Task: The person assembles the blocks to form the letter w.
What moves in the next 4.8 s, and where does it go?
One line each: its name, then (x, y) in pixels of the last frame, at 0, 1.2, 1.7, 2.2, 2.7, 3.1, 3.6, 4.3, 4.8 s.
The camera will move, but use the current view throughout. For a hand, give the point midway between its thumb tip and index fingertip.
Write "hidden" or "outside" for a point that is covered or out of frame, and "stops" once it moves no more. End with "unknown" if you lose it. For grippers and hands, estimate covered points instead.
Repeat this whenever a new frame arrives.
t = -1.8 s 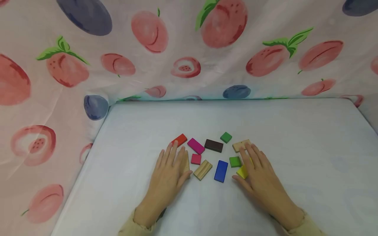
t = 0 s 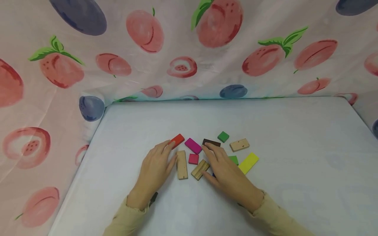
left hand: (177, 149) (177, 144) (176, 142) (176, 142) (177, 142) (177, 142) (177, 143) (177, 143) (176, 140)
right hand: (202, 160) (184, 166) (180, 165) (181, 169) stops

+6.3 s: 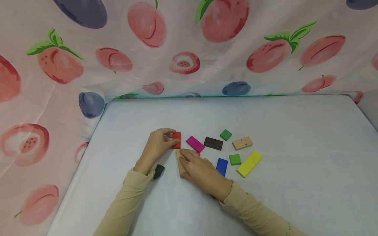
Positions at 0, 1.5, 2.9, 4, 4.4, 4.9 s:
left hand: (179, 137) (178, 138) (176, 138) (181, 149) (183, 154) (183, 155)
right hand: (181, 167) (178, 167) (179, 168) (190, 163) stops

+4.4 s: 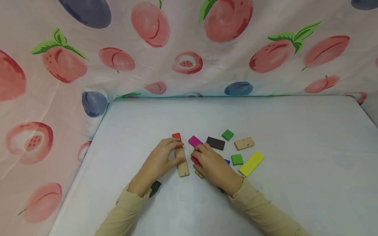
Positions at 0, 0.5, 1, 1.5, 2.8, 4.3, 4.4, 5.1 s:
pink square block: (194, 159) (195, 159) (196, 159) (196, 159) (192, 172) (190, 182) stops
right hand: (194, 162) (194, 162) (194, 163) (194, 163) (192, 176) (190, 187) stops

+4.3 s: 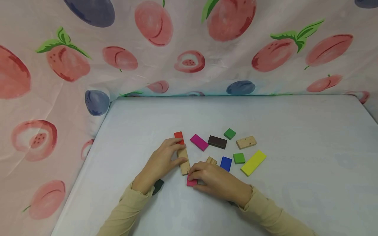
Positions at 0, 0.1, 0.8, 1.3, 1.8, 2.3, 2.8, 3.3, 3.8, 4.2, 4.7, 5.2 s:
striped wooden block: (211, 162) (211, 162) (211, 162) (211, 162) (211, 162) (211, 162) (211, 162) (209, 167) (209, 166) (205, 166) (202, 166) (200, 167)
right hand: (192, 185) (192, 185) (193, 183) (193, 183) (194, 179) (202, 168) (206, 167) (207, 169) (206, 169) (203, 168) (201, 169) (198, 169)

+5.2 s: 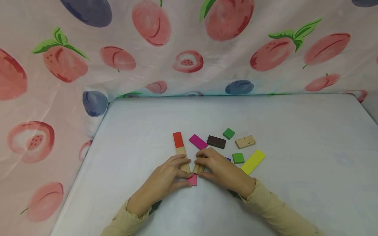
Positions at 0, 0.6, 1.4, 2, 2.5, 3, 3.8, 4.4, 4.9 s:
right hand: (198, 169) (197, 170) (197, 170) (198, 162) (198, 151) (198, 146) (196, 144) stops

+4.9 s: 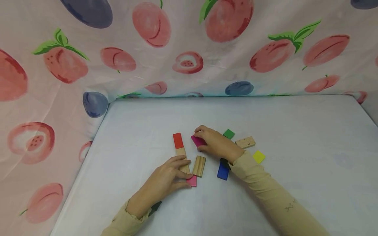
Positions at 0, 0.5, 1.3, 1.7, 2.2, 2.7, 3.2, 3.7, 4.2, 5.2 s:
right hand: (196, 142) (197, 141) (199, 141) (201, 140) (201, 142) (200, 145) (199, 147) (199, 148) (199, 147) (212, 137)

